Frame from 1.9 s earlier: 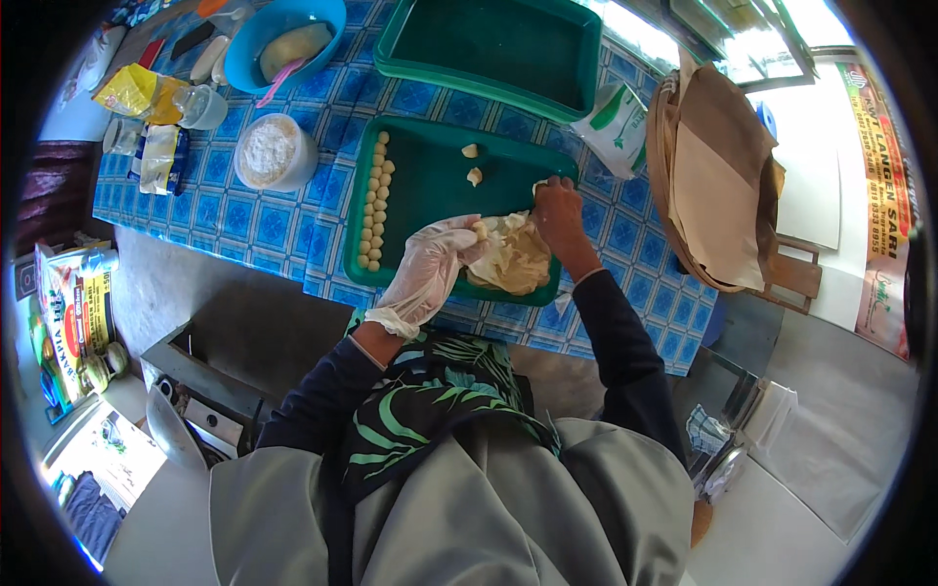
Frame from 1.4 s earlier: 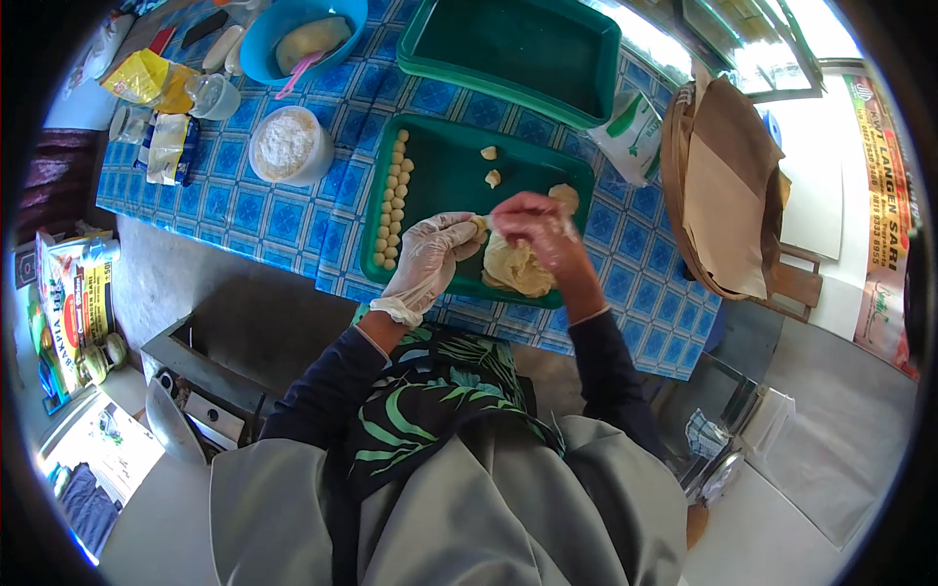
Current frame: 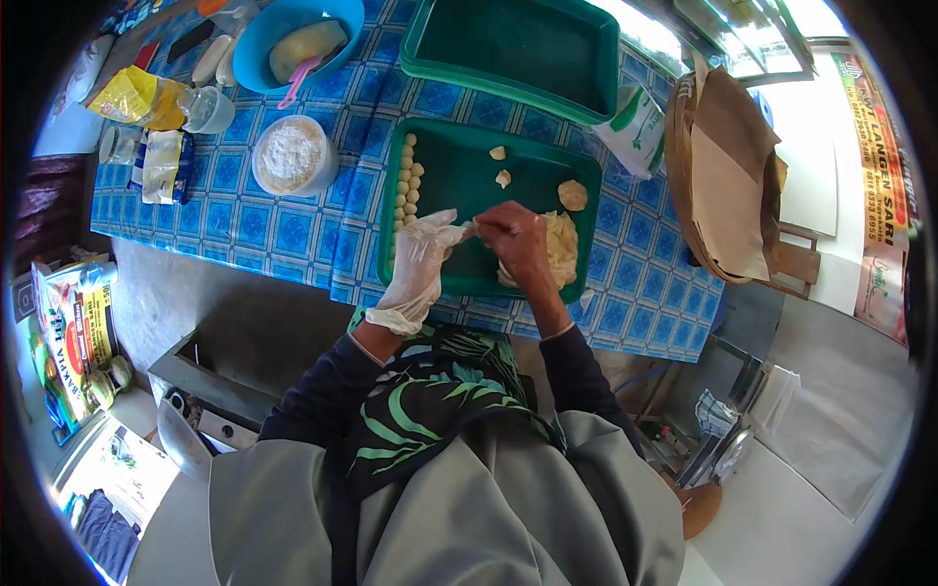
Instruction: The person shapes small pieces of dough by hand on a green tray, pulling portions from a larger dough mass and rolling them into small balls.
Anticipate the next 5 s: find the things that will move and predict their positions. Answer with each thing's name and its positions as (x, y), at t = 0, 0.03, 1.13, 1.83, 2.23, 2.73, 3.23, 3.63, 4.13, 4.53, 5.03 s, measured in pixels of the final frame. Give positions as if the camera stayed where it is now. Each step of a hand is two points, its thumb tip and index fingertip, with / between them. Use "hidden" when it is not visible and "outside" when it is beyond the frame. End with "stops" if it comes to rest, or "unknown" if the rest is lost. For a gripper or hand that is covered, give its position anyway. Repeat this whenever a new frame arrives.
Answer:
small dough ball: (469, 229) (468, 230) (479, 240) (456, 222) (443, 213) (421, 157) stops
small dough ball: hidden hidden hidden hidden hidden hidden hidden hidden (536, 234) (524, 222) (512, 209)
left hand: (460, 236)/(455, 213) (459, 233)/(457, 215) (470, 240)/(474, 227) (465, 236)/(466, 231) (423, 226)/(436, 218) (391, 234)/(408, 229) (503, 250)/(515, 256) (547, 244)/(556, 242) (534, 225)/(546, 223) (514, 218)/(518, 208) (498, 206)/(501, 201)
right hand: (489, 224)/(482, 214) (489, 225)/(482, 215) (486, 237)/(479, 227) (475, 242)/(468, 230) (454, 208)/(445, 197) (438, 152)/(431, 141) (550, 228)/(549, 225) (555, 255)/(563, 249) (558, 238)/(557, 228) (569, 201)/(569, 193) (536, 201)/(534, 196)

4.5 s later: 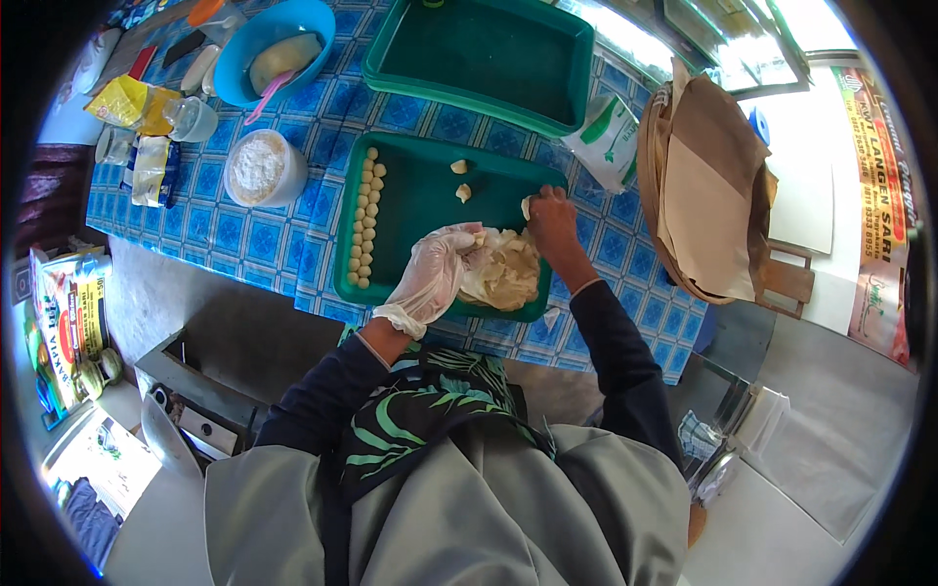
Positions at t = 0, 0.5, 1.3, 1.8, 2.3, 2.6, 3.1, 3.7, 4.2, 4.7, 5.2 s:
small dough ball: (479, 237) (460, 226) (434, 249) (424, 240) (428, 234) (441, 247) (432, 253) (426, 246) (427, 250) (428, 249) (428, 264)
left hand: (468, 234)/(474, 223) (450, 221)/(455, 216) (428, 237)/(432, 236) (428, 245)/(436, 228) (434, 246)/(441, 220) (442, 252)/(449, 238) (427, 239)/(434, 240) (418, 237)/(423, 223) (415, 236)/(426, 238) (420, 240)/(427, 231) (422, 249)/(432, 245)
right hand: (536, 216)/(536, 208) (493, 216)/(493, 211) (504, 264)/(508, 260) (544, 200)/(545, 194) (460, 224)/(455, 224) (451, 241)/(453, 234) (445, 254)/(443, 245) (447, 235)/(446, 231) (462, 248)/(463, 240) (468, 255)/(467, 251) (443, 256)/(445, 248)

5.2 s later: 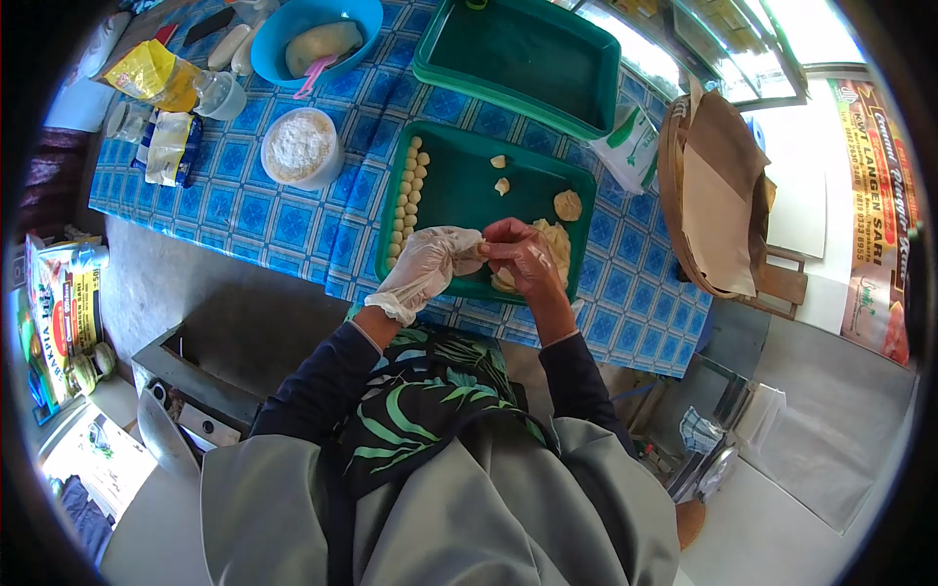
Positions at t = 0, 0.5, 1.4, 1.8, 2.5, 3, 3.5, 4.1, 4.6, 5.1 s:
small dough ball: (482, 248) (467, 231) (433, 146) stops
small dough ball: hidden hidden hidden hidden (562, 260) (549, 244) (535, 228) (550, 226) (454, 227) (450, 224)
left hand: (468, 235)/(476, 232) (466, 243)/(455, 207) (394, 228)/(388, 202) (481, 245)/(487, 239) (540, 249)/(548, 247) (538, 242)/(545, 236) (512, 228)/(512, 217) (521, 220)/(521, 212) (449, 213)/(451, 208) (445, 217)/(455, 206)
right hand: (486, 243)/(487, 236) (474, 234)/(472, 223) (449, 153)/(449, 140) (551, 227)/(535, 212) (562, 266)/(560, 264) (547, 247)/(548, 240) (548, 207)/(552, 202) (537, 228)/(533, 224) (521, 267)/(525, 268) (488, 232)/(486, 223)

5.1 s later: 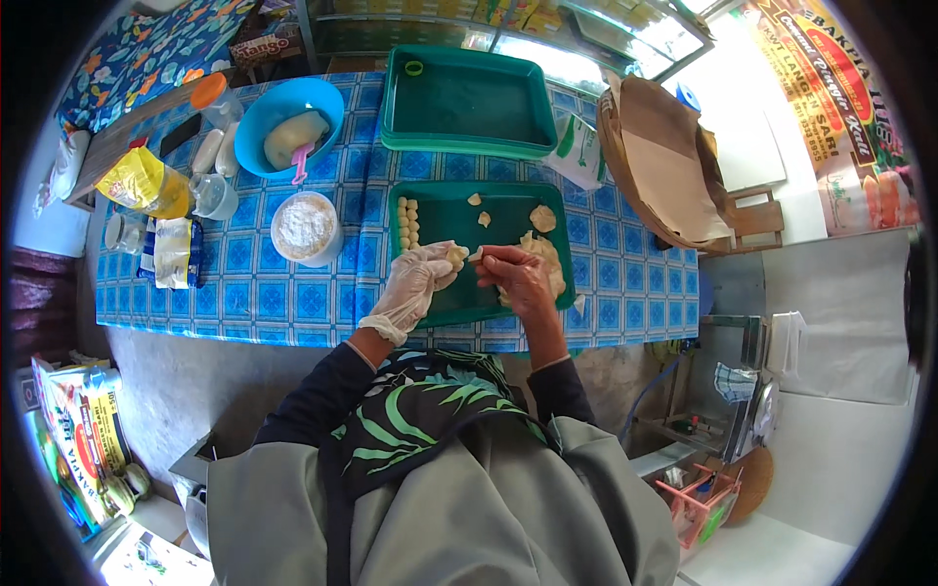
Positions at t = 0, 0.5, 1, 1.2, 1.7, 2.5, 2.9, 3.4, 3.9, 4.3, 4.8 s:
small dough ball: (457, 255) (460, 261) (462, 256) (462, 256) (448, 275) (433, 309) (435, 308) (436, 308) (436, 308) (436, 308) hidden
small dough ball: hidden hidden hidden hidden hidden hidden hidden hidden (518, 263) (505, 258) (486, 262)
left hand: (449, 255)/(453, 245) (451, 262)/(457, 254) (454, 265)/(459, 256) (450, 266)/(445, 247) (440, 273)/(441, 266) (361, 265)/(362, 254) (472, 278)/(480, 278) (521, 283)/(529, 279) (510, 258)/(524, 258) (497, 252)/(498, 245) (478, 261)/(478, 254)
right hand: (487, 256)/(484, 251) (460, 256)/(462, 256) (463, 260)/(465, 252) (467, 255)/(465, 249) (448, 274)/(446, 266) (437, 304)/(434, 299) (511, 264)/(512, 257) (525, 275)/(521, 267) (537, 262)/(531, 254) (546, 229)/(545, 225) (505, 252)/(501, 251)

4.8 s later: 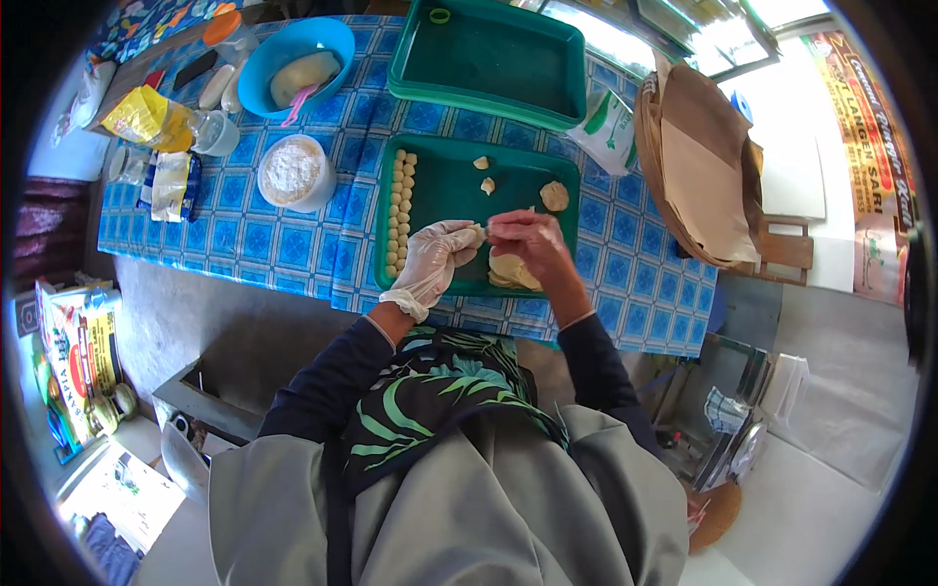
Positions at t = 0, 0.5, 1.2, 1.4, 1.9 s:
right hand: (502, 225)/(499, 223) (477, 237)/(479, 230) (477, 224)/(482, 217) (488, 224)/(488, 216) (525, 258)/(527, 257)

